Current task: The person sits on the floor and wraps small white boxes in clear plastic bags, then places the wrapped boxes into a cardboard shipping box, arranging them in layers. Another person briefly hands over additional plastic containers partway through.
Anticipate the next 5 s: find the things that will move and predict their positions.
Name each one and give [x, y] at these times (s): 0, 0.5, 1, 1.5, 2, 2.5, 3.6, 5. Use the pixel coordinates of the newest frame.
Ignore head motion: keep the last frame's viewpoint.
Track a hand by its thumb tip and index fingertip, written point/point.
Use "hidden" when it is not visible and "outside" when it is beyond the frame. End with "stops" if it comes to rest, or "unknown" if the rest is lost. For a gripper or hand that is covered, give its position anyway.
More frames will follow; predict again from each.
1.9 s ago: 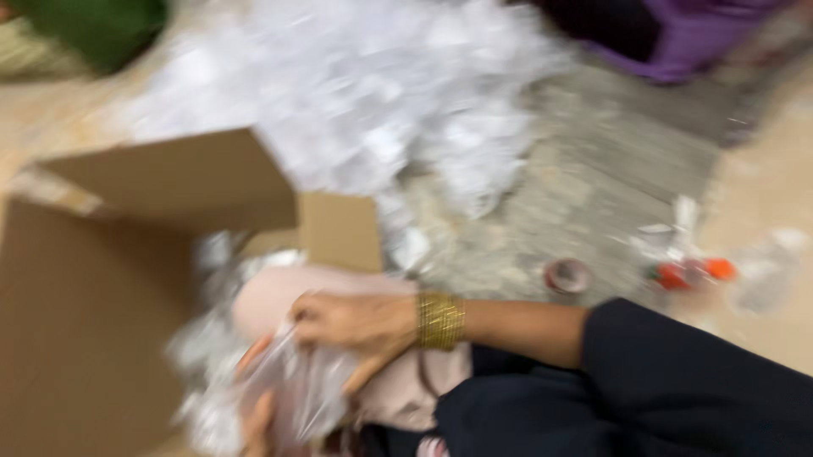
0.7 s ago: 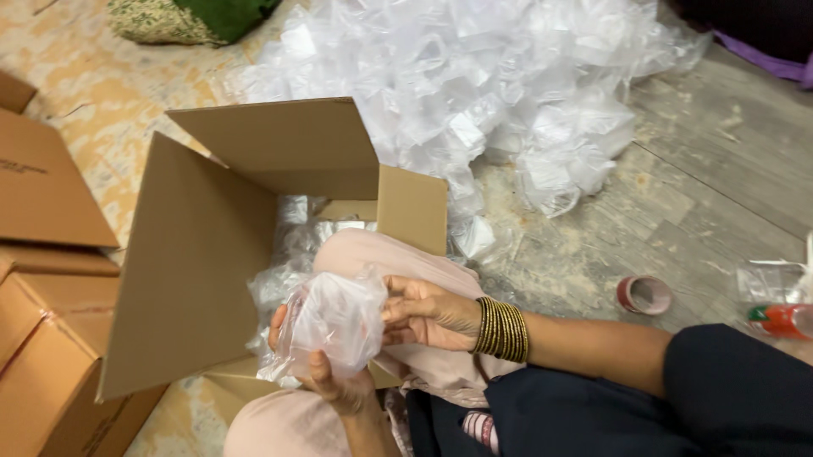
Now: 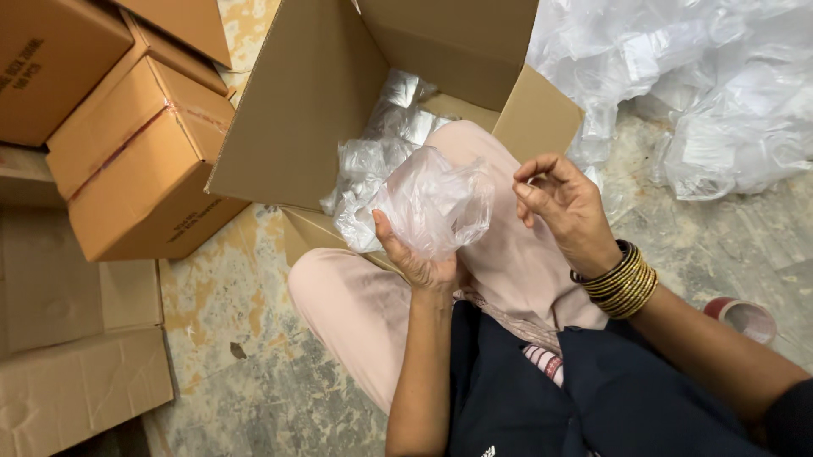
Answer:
small white box in clear plastic bag: [432, 209] [397, 209] [395, 189] [428, 175] [437, 182] [479, 186] [440, 141] [392, 129]
left hand: [375, 215]/[400, 177] [368, 229]/[353, 179] [381, 174]/[353, 133] [423, 150]/[381, 109] [434, 185]/[387, 144] [450, 193]/[451, 149] [407, 136]/[413, 106] [354, 127]/[360, 107]
right hand: [530, 189]/[523, 188] [451, 209]/[445, 198] [438, 197]/[430, 183] [475, 186]/[472, 185] [486, 228]/[492, 161] [518, 236]/[500, 134] [447, 177]/[437, 95] [409, 150]/[391, 83]

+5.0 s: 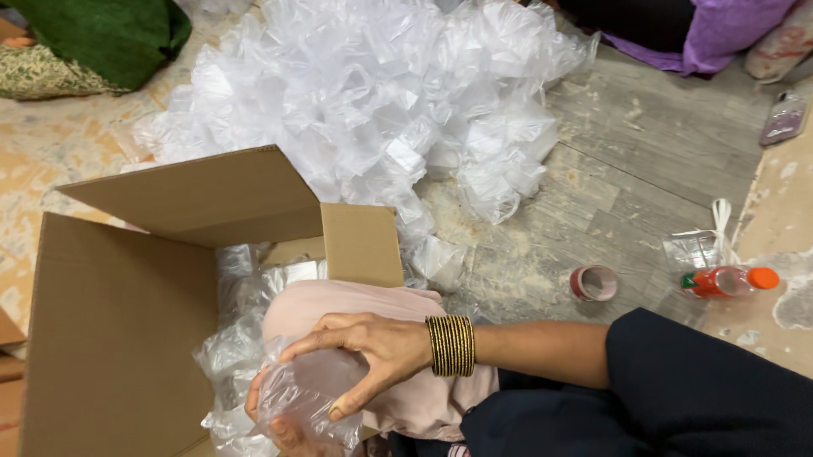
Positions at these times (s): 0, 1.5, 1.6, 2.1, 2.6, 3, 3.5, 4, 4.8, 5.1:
small white box in clear plastic bag: [311, 394] [238, 303] [241, 284] [297, 238] [297, 246] [308, 254] [297, 243] [310, 231] [308, 239] [304, 242]
open cardboard shipping box: [216, 305] [216, 305] [216, 305] [277, 324] [275, 321] [290, 317] [288, 313] [296, 306] stops
left hand: [271, 417]/[262, 375] [320, 356]/[288, 350] [369, 345]/[327, 343] [395, 359]/[372, 358] [176, 432]/[136, 456] [206, 435]/[174, 452] [207, 439]/[175, 455] [205, 432]/[170, 448] [195, 431]/[161, 447] [196, 429]/[161, 446]
right hand: [345, 419]/[288, 363] [252, 340]/[203, 287] [257, 313]/[211, 273] [296, 261]/[266, 235] [261, 263]/[259, 253] [267, 281]/[261, 261] [269, 267]/[231, 252] [282, 262]/[245, 243] [280, 293]/[263, 247] [271, 306]/[262, 247]

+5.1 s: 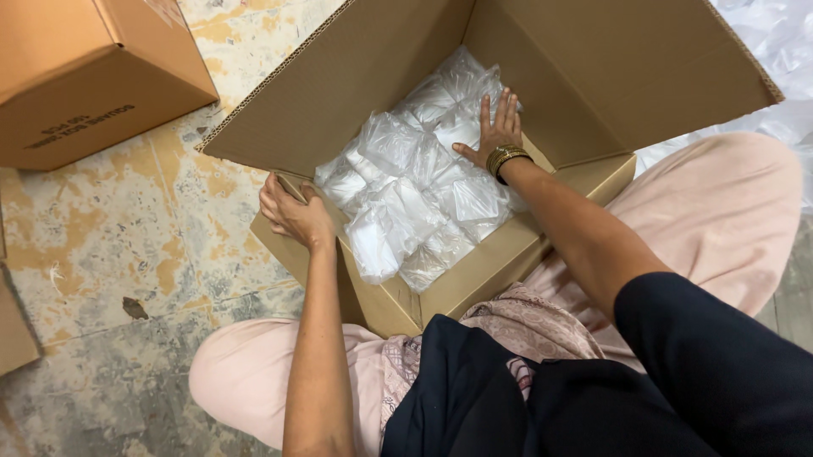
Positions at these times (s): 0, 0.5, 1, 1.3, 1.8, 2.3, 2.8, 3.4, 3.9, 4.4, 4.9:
small white box in clear plastic bag: [483, 102] [486, 106] [397, 141] [424, 129] [477, 104] stops
small white box in clear plastic bag: hidden hidden hidden [439, 103] [442, 159] [438, 168] [441, 153] hidden hidden hidden hidden
small white box in clear plastic bag: hidden hidden hidden hidden hidden [511, 195] [510, 133] [516, 136] [510, 129] [505, 133] [505, 133]
small white box in clear plastic bag: [470, 197] [470, 197] [470, 197] [470, 197] [470, 197] [470, 197] [470, 197] [470, 197] [470, 197] [460, 183] [538, 165]
left hand: [307, 186]/[274, 172] [309, 189]/[275, 176] [326, 171]/[282, 154] [285, 166]/[248, 147] [303, 181]/[265, 165] [301, 183]/[260, 168] [304, 182]/[267, 167] [299, 180]/[263, 165] stops
right hand: [443, 144]/[485, 81] [445, 155]/[484, 95] [385, 182]/[381, 108] [411, 148]/[419, 81] [435, 145]/[434, 138] [415, 186]/[422, 135] [495, 160]/[512, 95] [496, 177]/[515, 126] [516, 177]/[500, 155] [465, 218]/[467, 146] [538, 174]/[542, 148]

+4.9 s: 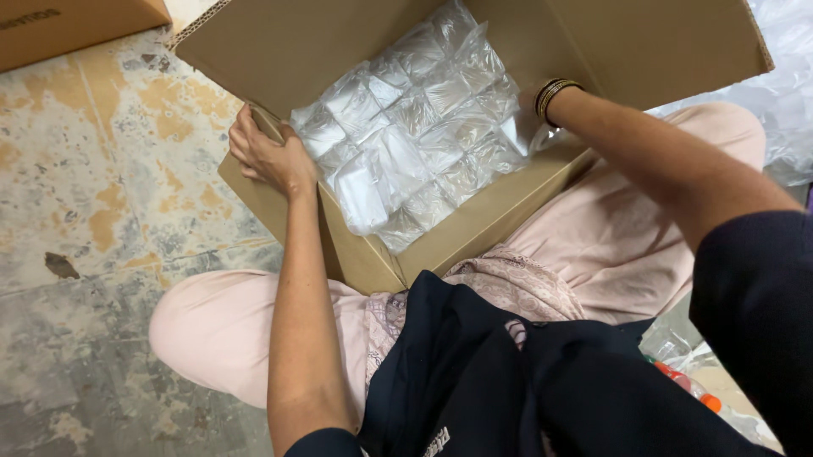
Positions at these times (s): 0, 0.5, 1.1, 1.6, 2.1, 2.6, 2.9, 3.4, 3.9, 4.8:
open cardboard shipping box: [419, 112] [418, 114] [433, 113] [441, 114] [443, 112] [443, 117] [443, 113] [442, 114] [443, 116] [424, 115]
small white box in clear plastic bag: [366, 193] [366, 193] [366, 193] [337, 104] [328, 117] stops
left hand: [285, 122]/[244, 101] [282, 117]/[241, 98] [293, 111]/[249, 88] [299, 108]/[257, 85] [299, 108]/[258, 83] [298, 107]/[259, 85] [301, 109]/[258, 86] [299, 108]/[258, 85] [298, 107]/[256, 83] [288, 114]/[243, 94]
right hand: [522, 140]/[525, 116] [526, 133]/[511, 104] [421, 158]/[400, 93] [347, 132]/[333, 55] [363, 177]/[368, 140] [353, 141]/[372, 111] [357, 136]/[366, 101] [358, 144]/[366, 146] [375, 167]/[358, 111] [393, 230]/[389, 172]

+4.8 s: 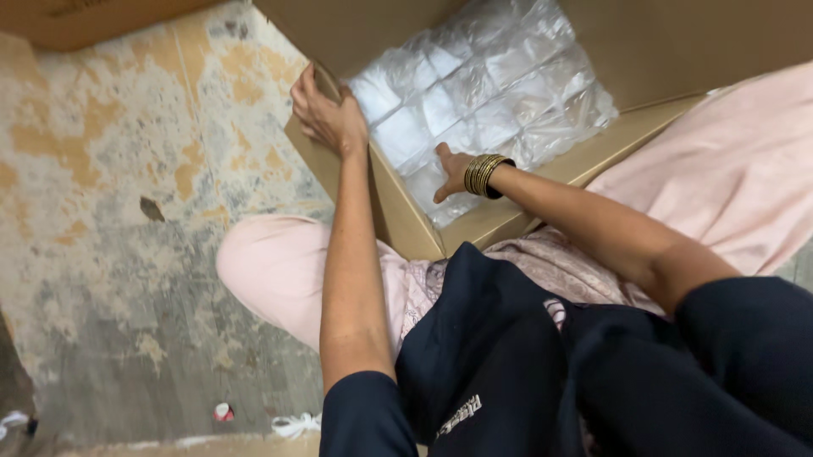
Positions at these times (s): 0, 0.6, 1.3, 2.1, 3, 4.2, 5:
open cardboard shipping box: [476, 91] [486, 74] stops
small white box in clear plastic bag: [432, 184] [522, 114] [501, 144] [478, 118] [454, 136] [452, 127] [478, 165]
left hand: [344, 81]/[306, 58] [437, 101]/[455, 89] [453, 119]/[446, 75] [461, 115]/[440, 75] [418, 103]/[418, 76] [422, 89]/[413, 81] [393, 105]/[339, 89]
right hand: [432, 203]/[436, 147] [485, 143]/[538, 75] [471, 174]/[485, 77] [461, 166]/[469, 79] [448, 169]/[450, 73] [453, 161]/[452, 86] [469, 167]/[478, 132]

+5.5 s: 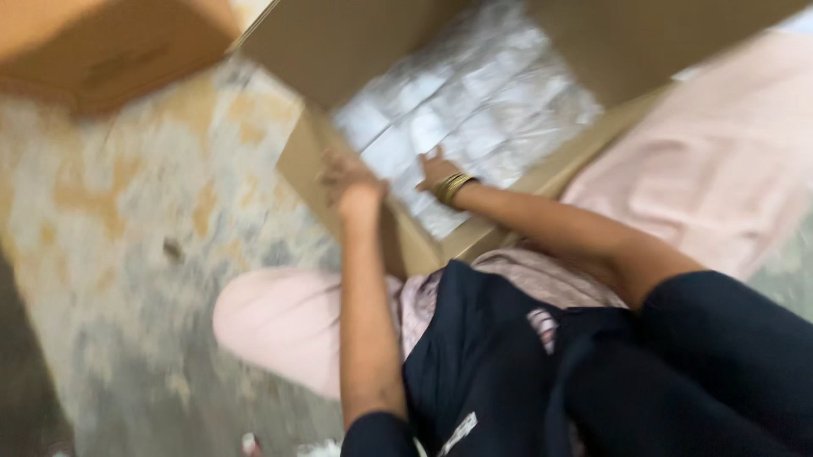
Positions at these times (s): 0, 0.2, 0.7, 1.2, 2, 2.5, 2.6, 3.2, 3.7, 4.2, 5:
open cardboard shipping box: [457, 102] [424, 81] [407, 34] [450, 82] stops
small white box in clear plastic bag: hidden hidden outside outside [333, 112] [331, 122] [344, 122] [380, 127] [381, 127] [396, 139] [384, 135]
small white box in clear plastic bag: hidden hidden hidden hidden outside [453, 189] [441, 193] [442, 196] [445, 192] [457, 212] [457, 212]
left hand: [386, 181]/[328, 154] [364, 180]/[331, 172] [356, 124]/[309, 91] [634, 134]/[626, 71] [309, 109]/[281, 91] [287, 120]/[286, 104] [299, 121]/[294, 105] [330, 116]/[328, 106] [332, 112]/[339, 100] [373, 108]/[415, 110] [366, 107]/[370, 86]
right hand: [409, 187]/[412, 143] [401, 217]/[398, 167] [794, 93]/outside [794, 83]/outside [803, 76]/[811, 83] [465, 188]/[457, 147] [448, 205]/[441, 166] [440, 225]/[463, 194] [460, 218]/[458, 190] [413, 177]/[401, 75] [403, 159]/[395, 83]

